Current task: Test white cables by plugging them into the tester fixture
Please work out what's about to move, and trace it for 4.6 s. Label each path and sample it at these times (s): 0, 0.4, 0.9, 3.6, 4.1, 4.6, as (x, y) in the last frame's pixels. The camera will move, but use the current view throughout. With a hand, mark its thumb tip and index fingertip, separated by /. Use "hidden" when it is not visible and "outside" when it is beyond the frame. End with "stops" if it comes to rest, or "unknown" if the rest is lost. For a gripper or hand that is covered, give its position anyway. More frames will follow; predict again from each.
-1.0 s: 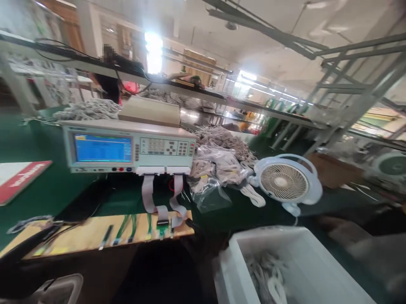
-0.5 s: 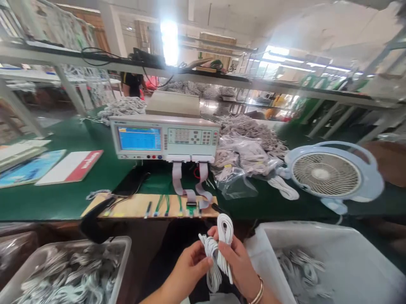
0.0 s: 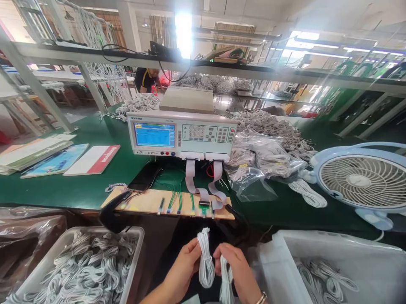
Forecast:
coiled white cable: (206, 258) (212, 248) (217, 243) hidden hidden hidden
coiled white cable: (226, 281) (228, 269) (227, 258) hidden (208, 252) (201, 262)
left hand: (204, 242)/(210, 239) (213, 248)/(215, 239) (206, 224)/(210, 231) (162, 248)/(159, 255) (211, 242)/(214, 235) (206, 253)/(209, 247)
right hand: (221, 243)/(214, 253) (217, 240)/(211, 239) (217, 226)/(213, 225) unknown

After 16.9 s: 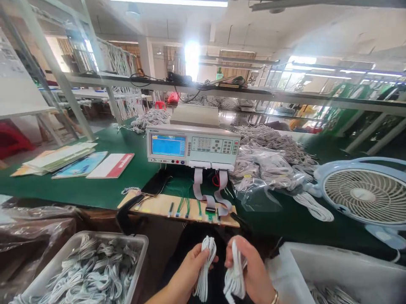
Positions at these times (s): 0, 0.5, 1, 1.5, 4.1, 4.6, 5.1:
coiled white cable: (206, 267) (212, 268) (221, 255) (219, 253) hidden hidden hidden
coiled white cable: (235, 273) (229, 264) (231, 257) (234, 246) hidden hidden (197, 249)
left hand: (209, 248)/(214, 249) (215, 238)/(219, 244) (212, 227)/(211, 232) (211, 227)/(210, 233) unknown
right hand: (237, 239)/(231, 248) (220, 255)/(217, 248) (221, 230)/(218, 228) (223, 236)/(219, 233) unknown

